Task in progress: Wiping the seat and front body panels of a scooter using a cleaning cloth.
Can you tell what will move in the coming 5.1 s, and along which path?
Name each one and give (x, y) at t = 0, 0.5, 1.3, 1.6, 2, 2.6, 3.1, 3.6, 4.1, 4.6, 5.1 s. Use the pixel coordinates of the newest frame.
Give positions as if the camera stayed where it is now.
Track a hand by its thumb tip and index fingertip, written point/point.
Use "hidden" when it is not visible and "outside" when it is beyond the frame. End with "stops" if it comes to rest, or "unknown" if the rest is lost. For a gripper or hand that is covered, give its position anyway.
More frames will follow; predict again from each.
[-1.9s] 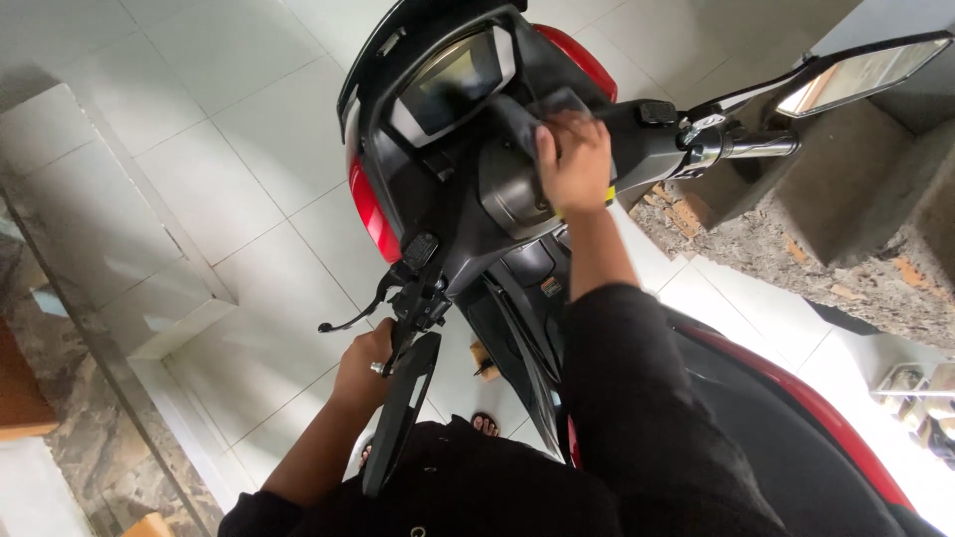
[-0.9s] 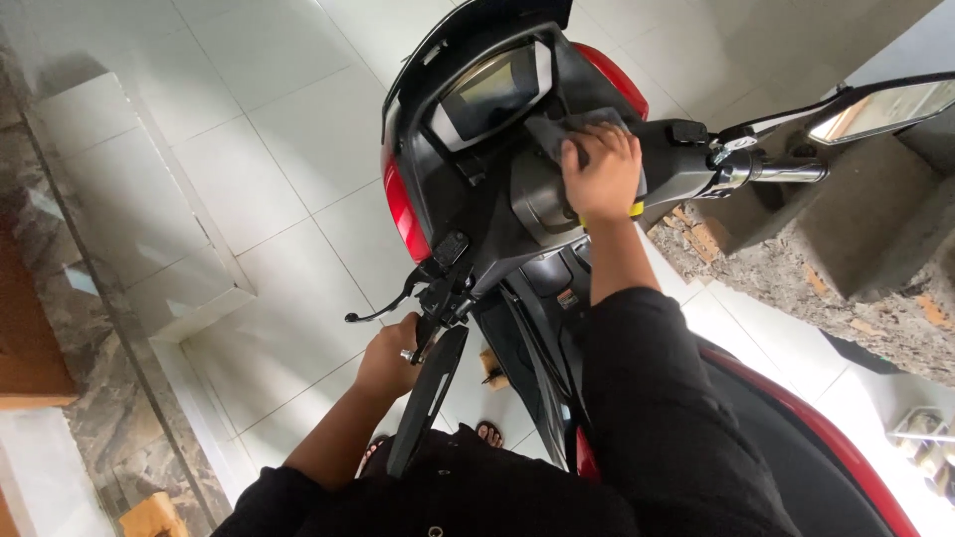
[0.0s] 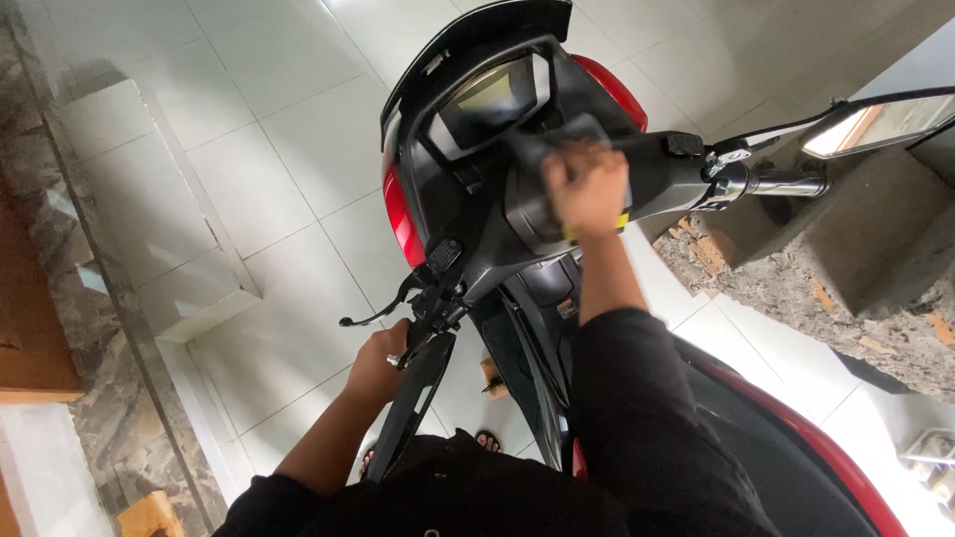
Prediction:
gray and yellow cleaning cloth: (576, 164) (582, 167) (534, 204) (557, 191) (578, 171) (520, 189) (517, 194) (510, 177) (551, 160) (575, 159) (594, 169)
right hand: (548, 155)/(552, 159) (564, 176)/(573, 150) (509, 239)/(512, 201) (529, 207)/(539, 170) (548, 174)/(560, 157) (491, 216)/(495, 198) (493, 218)/(493, 198) (473, 190)/(484, 188) (513, 164)/(521, 156) (550, 155)/(562, 152) (571, 176)/(584, 150)

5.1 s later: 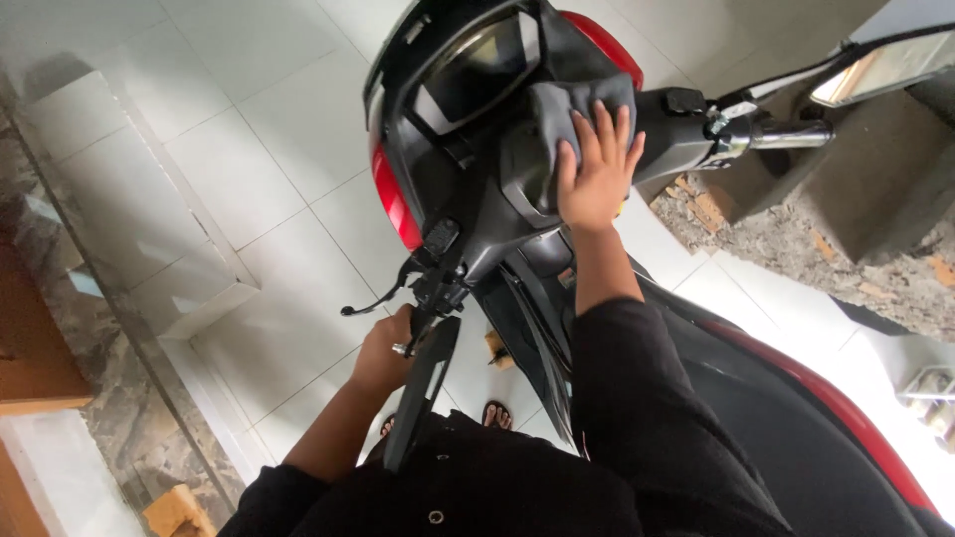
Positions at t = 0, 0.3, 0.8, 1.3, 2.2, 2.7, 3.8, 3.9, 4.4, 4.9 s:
gray and yellow cleaning cloth: (586, 134) (524, 171) (523, 174) (630, 104) (669, 138) (733, 93) (855, 168) (860, 177) (776, 212) (833, 123)
left hand: (434, 337)/(416, 320) (418, 338)/(413, 320) (411, 337)/(413, 317) (419, 332)/(416, 329) (413, 334)/(409, 330) (406, 334)/(398, 324) (406, 331)/(385, 317) (401, 333)/(380, 314) (395, 329)/(386, 328) (417, 333)/(403, 341)
right hand: (563, 143)/(575, 115) (506, 211)/(504, 171) (509, 210)/(506, 175) (593, 82)/(612, 109) (632, 158)/(674, 140) (719, 109)/(746, 102) (871, 184)/(843, 168) (881, 191)/(851, 179) (808, 239)/(791, 208) (824, 133)/(806, 130)

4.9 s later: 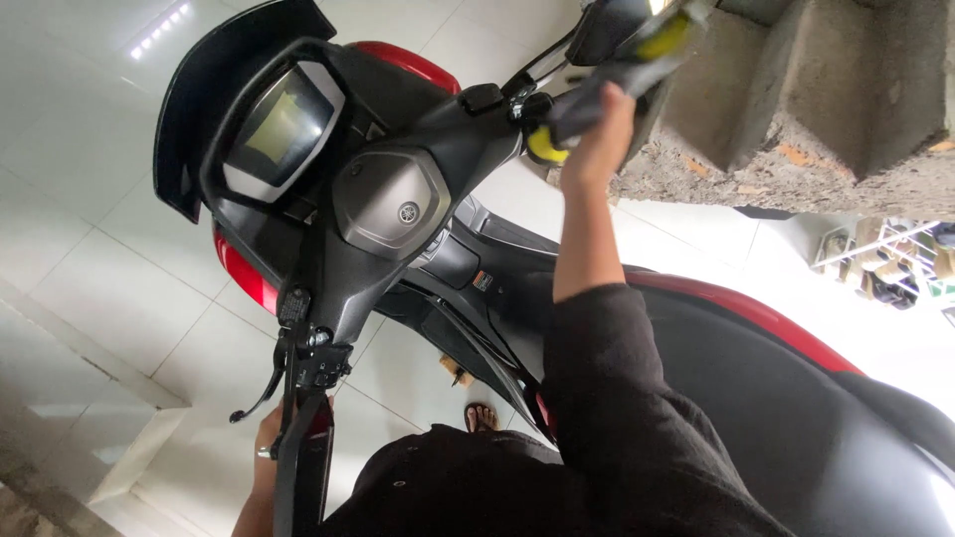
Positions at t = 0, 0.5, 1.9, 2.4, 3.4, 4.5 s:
gray and yellow cleaning cloth: (615, 78) outside outside outside (435, 142) (391, 199)
left hand: (325, 408)/(315, 420) (327, 401)/(320, 412) (325, 402)/(308, 402) (325, 401)/(309, 404) (318, 411)/(315, 406) (338, 413)/(315, 398)
right hand: (610, 89)/(598, 90) outside outside outside (384, 146)/(393, 133) (374, 243)/(378, 195)

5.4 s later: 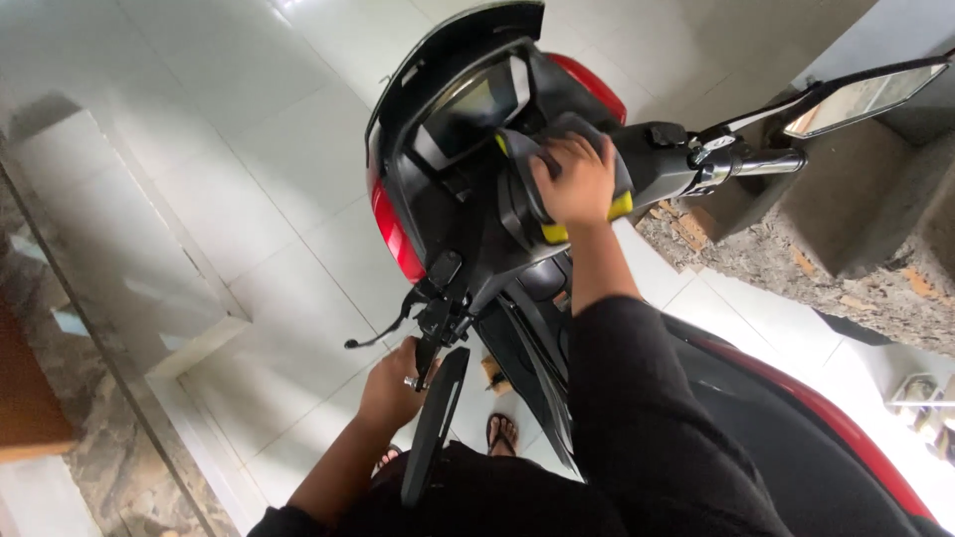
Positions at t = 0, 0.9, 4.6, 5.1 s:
gray and yellow cleaning cloth: (564, 169) (470, 233) (523, 128) (522, 119)
left hand: (440, 362)/(420, 356) (426, 379)/(416, 346) unknown
right hand: (531, 157)/(541, 152) (433, 248)/(447, 237) (514, 118)/(540, 131) (510, 106)/(539, 119)

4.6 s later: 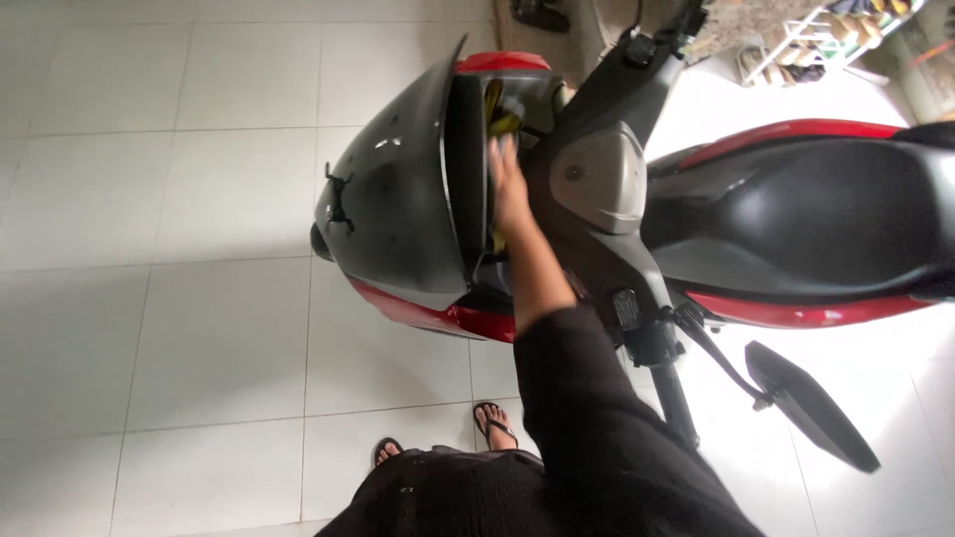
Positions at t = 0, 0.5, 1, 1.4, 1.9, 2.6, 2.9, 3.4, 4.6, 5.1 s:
gray and yellow cleaning cloth: (504, 149) (498, 144) (496, 229) (493, 152) (489, 181) (496, 217) (555, 116) (591, 170) (577, 236) (619, 108)
right hand: (500, 150)/(511, 138) (489, 143)/(500, 130) (481, 228)/(490, 202) (483, 144)/(486, 120) (476, 166)/(481, 150) (480, 215)/(483, 205) (563, 80)/(548, 108) (521, 191)/(534, 153) (538, 263)/(526, 226) (558, 122)/(562, 94)

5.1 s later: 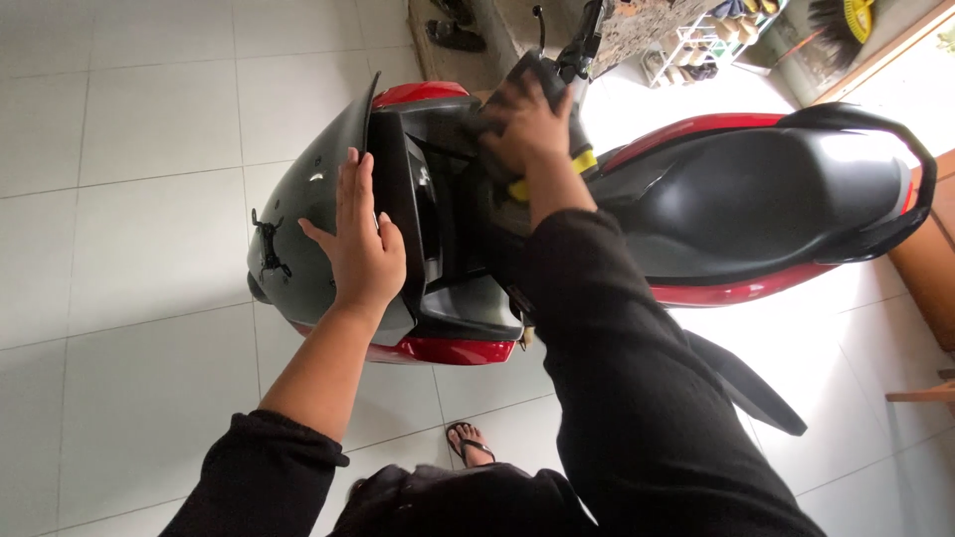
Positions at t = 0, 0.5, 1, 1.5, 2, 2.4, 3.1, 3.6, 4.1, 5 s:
gray and yellow cleaning cloth: (534, 119) (505, 248) (535, 141) (531, 242) (514, 157) (558, 269) (522, 181) (529, 185) (519, 186) (509, 266)
left hand: (375, 224)/(368, 157) (378, 225)/(403, 184) (383, 222)/(414, 209) (378, 222)/(408, 216) (392, 230)/(407, 215) (384, 213)/(381, 163) (374, 210)/(385, 183) (373, 215)/(384, 189) (373, 216)/(383, 190) (374, 209)/(381, 182)
right hand: (479, 138)/(480, 111) (466, 268)/(456, 232) (502, 143)/(531, 100) (479, 269)/(522, 211) (459, 177)/(481, 137) (510, 262)/(555, 234) (469, 191)/(487, 153) (485, 185)/(514, 146) (473, 193)/(503, 151) (471, 268)/(481, 236)

